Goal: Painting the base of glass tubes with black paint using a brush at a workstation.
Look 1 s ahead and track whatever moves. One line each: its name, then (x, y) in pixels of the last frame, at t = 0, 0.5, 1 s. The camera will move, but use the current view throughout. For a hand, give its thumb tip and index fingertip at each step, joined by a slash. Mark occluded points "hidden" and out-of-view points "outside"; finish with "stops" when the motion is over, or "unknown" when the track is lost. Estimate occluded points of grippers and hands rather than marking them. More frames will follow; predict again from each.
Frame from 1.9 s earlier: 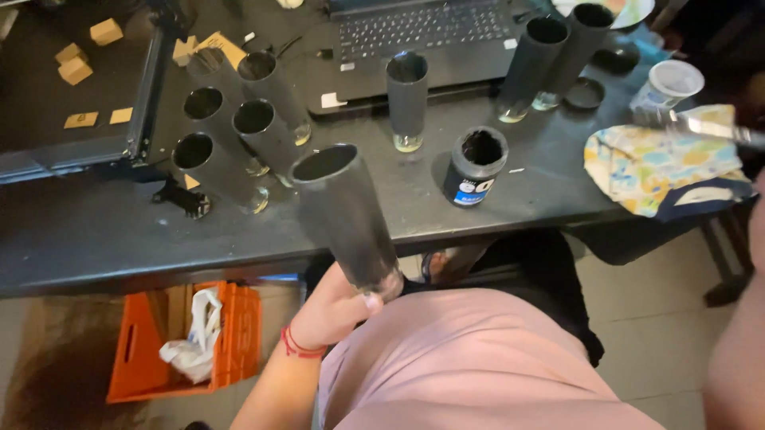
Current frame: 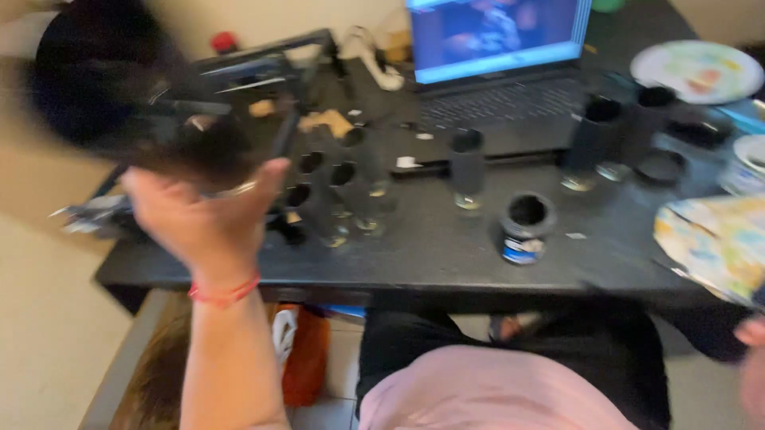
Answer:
black-painted glass tube: (149, 102) (379, 108) (405, 93)
thin black paintbrush: (721, 293) (725, 300) (731, 311)
left hand: (287, 159)/(187, 156) (336, 154)/(293, 139) (416, 193)/(354, 150)

